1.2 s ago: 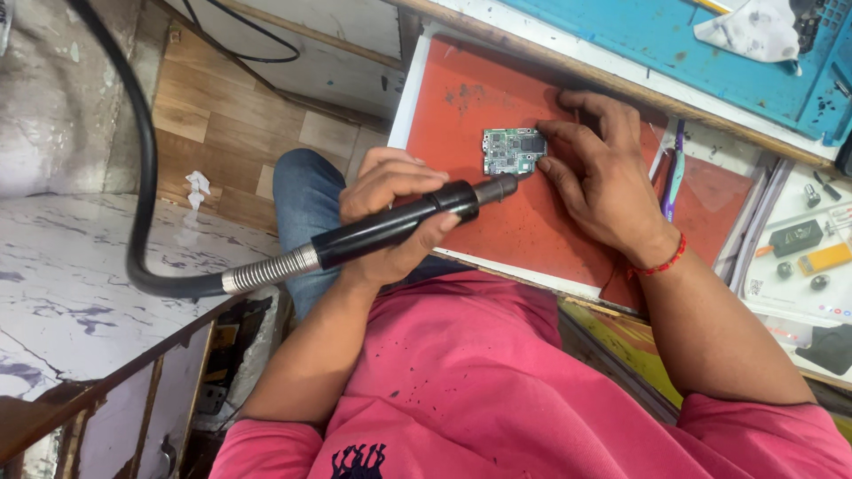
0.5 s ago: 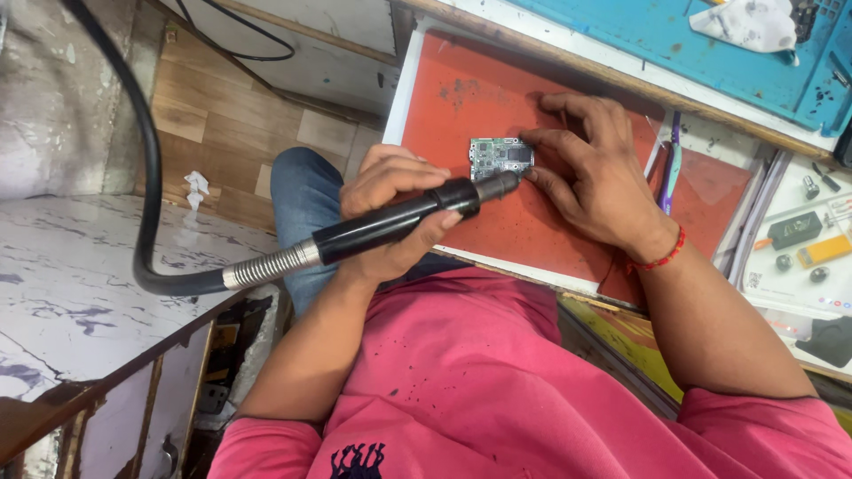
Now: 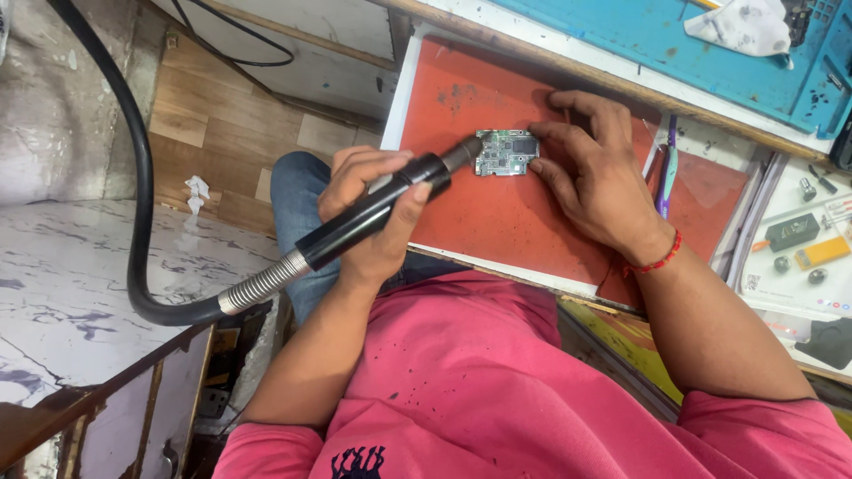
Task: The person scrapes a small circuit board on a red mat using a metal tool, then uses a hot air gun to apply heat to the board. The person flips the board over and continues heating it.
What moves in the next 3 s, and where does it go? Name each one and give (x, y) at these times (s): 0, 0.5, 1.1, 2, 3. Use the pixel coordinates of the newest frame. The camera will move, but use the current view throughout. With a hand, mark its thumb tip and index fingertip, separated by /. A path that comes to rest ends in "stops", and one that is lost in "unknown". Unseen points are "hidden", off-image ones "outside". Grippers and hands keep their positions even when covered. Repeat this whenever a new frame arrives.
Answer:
black hot air gun with hose: (373, 210) (392, 223) (383, 215) (385, 222) (387, 226)
small green circuit board: (506, 152) (499, 168) (497, 168) (497, 166) hidden
left hand: (428, 183)/(403, 161) (449, 209)/(427, 178) (444, 202)/(421, 175) (445, 207)/(429, 186) (448, 212)/(431, 188)
right hand: (535, 166)/(536, 129) (529, 178)/(526, 142) stops

